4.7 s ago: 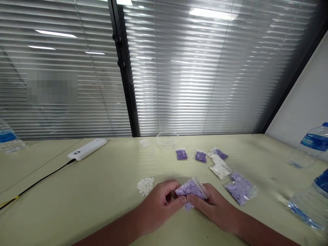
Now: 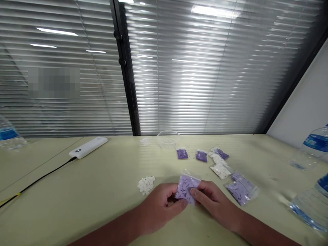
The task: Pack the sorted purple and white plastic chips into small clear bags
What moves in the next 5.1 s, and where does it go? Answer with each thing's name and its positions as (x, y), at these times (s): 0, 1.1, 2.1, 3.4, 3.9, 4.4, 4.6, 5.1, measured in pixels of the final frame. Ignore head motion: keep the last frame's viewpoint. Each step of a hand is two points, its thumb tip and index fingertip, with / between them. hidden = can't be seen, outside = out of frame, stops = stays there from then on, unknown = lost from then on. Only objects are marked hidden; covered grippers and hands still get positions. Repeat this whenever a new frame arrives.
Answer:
small bag of light purple chips: (188, 189) (187, 183) (187, 183) (187, 181) stops
small clear zip bag: (146, 141) (146, 141) (146, 141) (131, 152) (141, 182) (139, 187) (137, 191) (137, 196)
left hand: (191, 199)/(190, 203) (179, 181)/(177, 188) (190, 196)/(189, 203) (133, 153)/(127, 156) (140, 173)/(137, 192) (138, 182)/(136, 202) (148, 196)/(141, 198) (143, 183)/(129, 204)
right hand: (191, 191)/(192, 202) (192, 188)/(197, 201) (192, 187)/(196, 197) (195, 183)/(202, 190) (156, 179)/(155, 187) (151, 196)/(160, 203) (151, 197)/(160, 204) (148, 210)/(152, 210)

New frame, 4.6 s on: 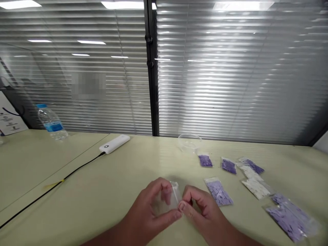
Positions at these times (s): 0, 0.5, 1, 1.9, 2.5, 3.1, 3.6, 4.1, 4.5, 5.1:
small clear zip bag: (171, 197) (170, 202) (177, 220) (173, 210) (172, 210) (164, 193) (164, 189) (162, 187) (159, 182) (160, 181)
pile of white plastic chips: (172, 189) (172, 189) (172, 189) (172, 189) (172, 189) (172, 189) (172, 189) (171, 195) (170, 197) (173, 209)
left hand: (179, 203)/(169, 202) (171, 187)/(157, 206) (169, 213)/(184, 211) (183, 236)/(180, 192) (183, 229)/(181, 192) (172, 198)/(173, 179) (170, 183)/(173, 188) (165, 176)/(169, 176) (160, 168)/(165, 168) (164, 172)/(166, 170)
right hand: (181, 204)/(189, 214) (177, 217)/(179, 217) unknown

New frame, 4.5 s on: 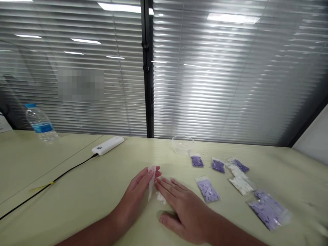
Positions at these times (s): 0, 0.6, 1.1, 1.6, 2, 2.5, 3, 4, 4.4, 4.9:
small clear zip bag: (152, 181) (152, 180) (157, 181) (161, 187) (162, 189) (164, 189) (176, 219) (169, 214) stops
pile of white plastic chips: (161, 196) (164, 208) (171, 204) (173, 204) (175, 206) (178, 210) (178, 201) (176, 211) (179, 213) (179, 213)
left hand: (153, 168)/(158, 168) (157, 171)/(159, 170) (163, 181)/(163, 173) (169, 192)/(168, 175) (169, 192)/(168, 177) (169, 194)/(170, 179) (179, 227)/(187, 209) (172, 227)/(179, 208) (171, 232)/(175, 202) (176, 231)/(177, 205)
right hand: (163, 222)/(157, 185) (166, 217)/(161, 214) (163, 215)/(173, 198) (168, 206)/(172, 206) (170, 205)/(173, 208) (174, 196)/(183, 206) (175, 189)/(181, 205) (181, 209)/(173, 207) (177, 196)/(172, 194) (174, 195)/(174, 200)

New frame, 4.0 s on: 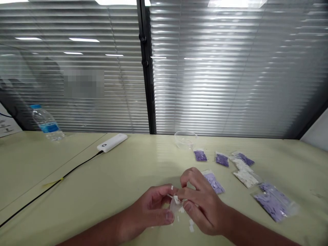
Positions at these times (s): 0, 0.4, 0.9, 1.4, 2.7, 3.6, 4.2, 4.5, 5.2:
small clear zip bag: (173, 206) (173, 208) (172, 206) (170, 194) (163, 180) (163, 180) (165, 183) (166, 185) (171, 197)
pile of white plastic chips: (179, 204) (183, 205) (183, 205) (183, 205) (180, 212) (174, 210) (168, 204) (171, 204) (179, 201)
left hand: (176, 218)/(183, 201) (176, 223)/(179, 195) (180, 222)/(181, 197) (177, 203)/(176, 179) (169, 181)/(167, 172) (170, 182)/(168, 172) (171, 186)/(169, 171) (172, 189)/(169, 173) (181, 209)/(178, 187)
right hand: (185, 201)/(176, 200) (181, 189)/(175, 187) (177, 189)/(178, 193) (181, 184)/(174, 186) (175, 199)/(190, 213) (176, 203)/(189, 198) (173, 210)/(177, 210) (177, 197)/(186, 205) (179, 184)/(180, 197)

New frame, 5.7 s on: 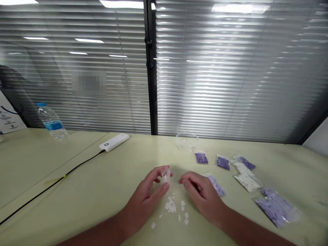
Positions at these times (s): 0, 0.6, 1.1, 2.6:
left hand: (168, 180)/(169, 171) (167, 180)/(167, 170) (168, 180)/(168, 172) (164, 175)/(165, 170)
right hand: (185, 183)/(180, 187) (191, 207)/(182, 198) (176, 204)/(186, 206) (176, 215)/(173, 208)

